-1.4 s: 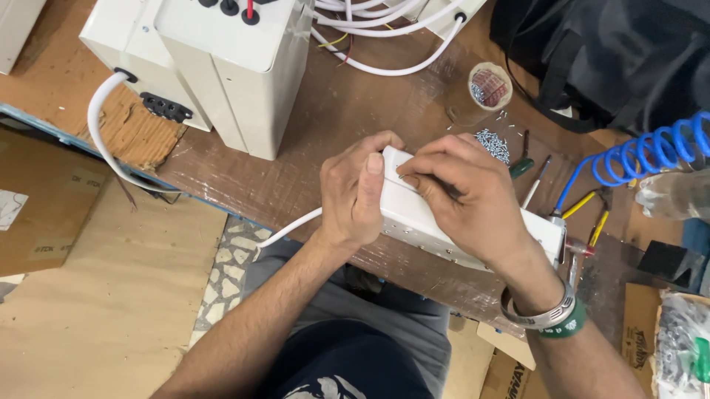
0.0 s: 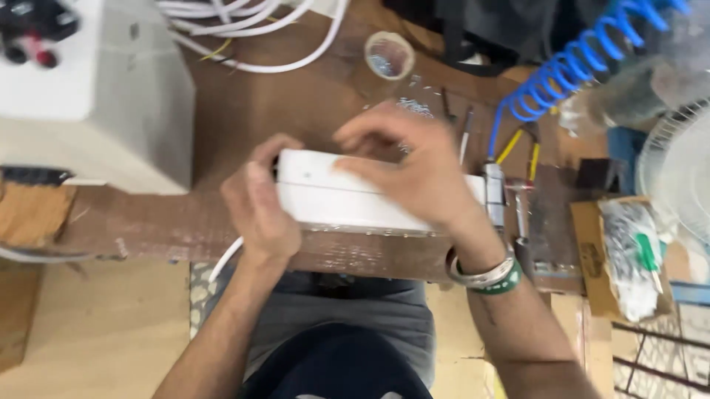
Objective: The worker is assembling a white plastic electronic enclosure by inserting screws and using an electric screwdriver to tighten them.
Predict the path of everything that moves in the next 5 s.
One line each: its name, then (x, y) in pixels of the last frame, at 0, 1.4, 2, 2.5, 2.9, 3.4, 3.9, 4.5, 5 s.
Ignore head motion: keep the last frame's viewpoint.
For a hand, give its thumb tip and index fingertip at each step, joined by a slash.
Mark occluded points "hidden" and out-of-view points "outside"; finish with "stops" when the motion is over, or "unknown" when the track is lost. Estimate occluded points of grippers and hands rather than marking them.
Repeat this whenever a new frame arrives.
white rectangular enclosure with cable: (372, 197) (373, 209) (365, 209) (358, 210) (357, 210) (359, 210) (360, 211) (386, 207) (387, 207)
silver pneumatic screwdriver: (495, 199) (454, 96) (429, 89) (440, 81) (413, 86) (417, 81) (410, 83) (583, 148) (498, 224)
left hand: (265, 175)/(297, 147) (266, 165)/(302, 152) (263, 163)/(299, 152) (262, 168)/(298, 154) (259, 165)/(298, 153) (262, 159)/(296, 150) (263, 160)/(298, 151) (269, 168)/(295, 149) (290, 185)/(301, 146)
right hand: (349, 161)/(355, 141) (355, 113)/(368, 75) (333, 154)/(327, 97) (343, 105)/(359, 47) (304, 130)/(321, 78) (313, 127)/(334, 74) (304, 133)/(327, 90) (553, 115)/(584, 68) (483, 241)/(511, 229)

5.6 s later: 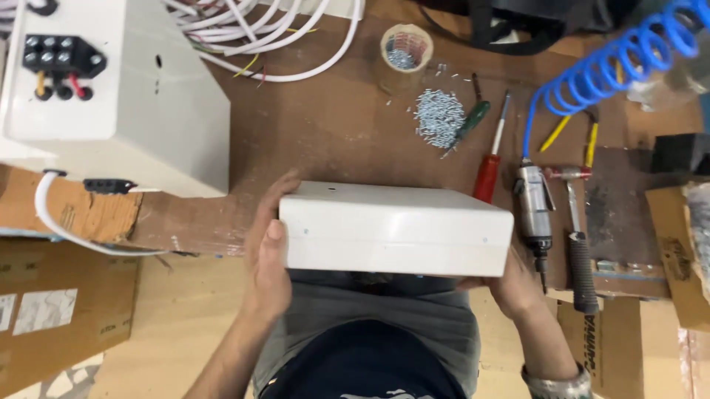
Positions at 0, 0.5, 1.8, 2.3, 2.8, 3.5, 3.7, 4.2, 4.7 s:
white rectangular enclosure with cable: (394, 231) (387, 259) (349, 178) (353, 188) (356, 192) (357, 184) (345, 182) (337, 171) (326, 180)
left hand: (279, 223)/(296, 184) (288, 272)/(287, 254) (315, 256)/(260, 225) (280, 284)/(227, 277) (317, 260)/(273, 192) (308, 251)/(277, 179) (258, 244)/(283, 204) (349, 304)/(322, 237) (345, 224)/(267, 146)
right hand: (503, 227)/(476, 231) (491, 252)/(465, 248) (403, 204)/(431, 139) (397, 213)/(420, 152) (396, 219)/(423, 162) (391, 208)/(416, 159) (381, 181)/(401, 134) (380, 170)/(378, 145) (369, 266)/(362, 237)

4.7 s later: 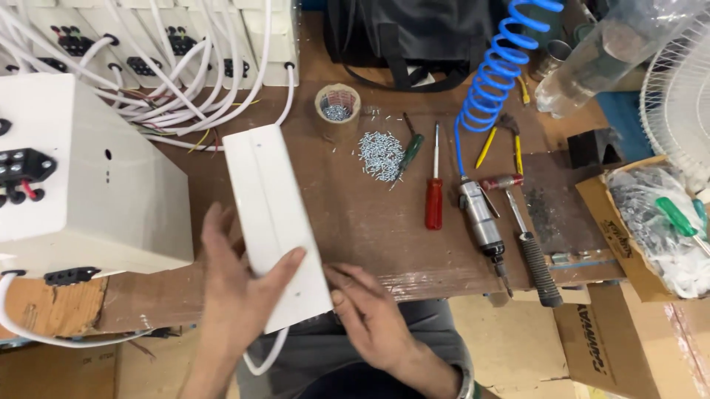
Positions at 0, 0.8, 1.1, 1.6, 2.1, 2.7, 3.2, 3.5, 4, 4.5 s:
white rectangular enclosure with cable: (277, 227) (247, 245) (305, 220) (299, 204) (301, 201) (289, 198) (286, 192) (291, 198) stops
small cream plastic cover: hidden hidden hidden hidden hidden hidden (402, 78) (392, 56) (393, 174) (390, 175)
left hand: (301, 262)/(217, 208) (226, 288)/(198, 272) (299, 303)/(302, 287) (332, 247)/(330, 230) (359, 204)/(344, 181) (359, 177)/(330, 188) (357, 175)/(333, 180) (359, 175)/(335, 179) (375, 196)/(381, 141) (376, 190)/(376, 136)
right hand: (333, 297)/(323, 272) (320, 281)/(317, 263) (356, 265)/(360, 200) (387, 249)/(402, 174) (366, 283)/(383, 219) (382, 95)/(370, 80) (410, 84)/(414, 84) (409, 61)/(405, 60) (421, 179)/(415, 171) (372, 203)/(400, 149)

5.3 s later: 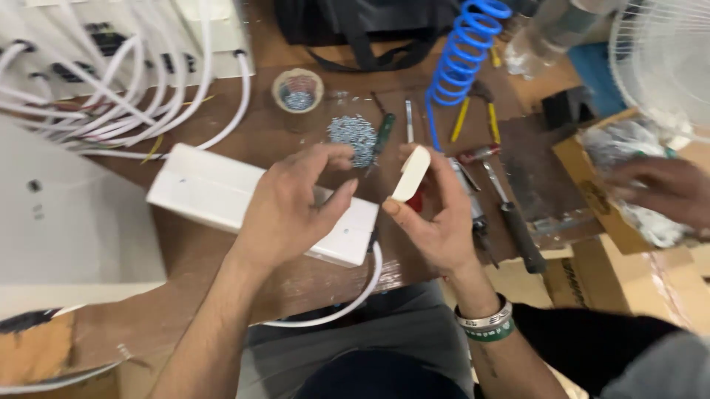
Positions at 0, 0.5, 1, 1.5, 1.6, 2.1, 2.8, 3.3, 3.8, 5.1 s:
small cream plastic cover: (412, 174) (379, 233) (374, 242) (371, 245) (371, 243) (381, 232) (361, 231) (362, 231) (366, 226) (397, 228)
left hand: (346, 189)/(344, 150) (354, 191)/(349, 172) (353, 196)/(347, 174) (346, 192)/(338, 175) (345, 187)/(336, 172) (350, 173)/(336, 161) (364, 224)/(362, 185) (371, 261)/(391, 194) (371, 253)/(385, 191) (390, 264)/(392, 206)
right hand: (380, 211)/(407, 150) (366, 264)/(386, 208) (361, 274)/(376, 217) (360, 278)/(374, 218) (360, 276)/(375, 215) (361, 259)/(383, 210) (356, 265)/(373, 207) (361, 265)/(372, 206) (368, 260)/(381, 208) (392, 162)/(398, 156)

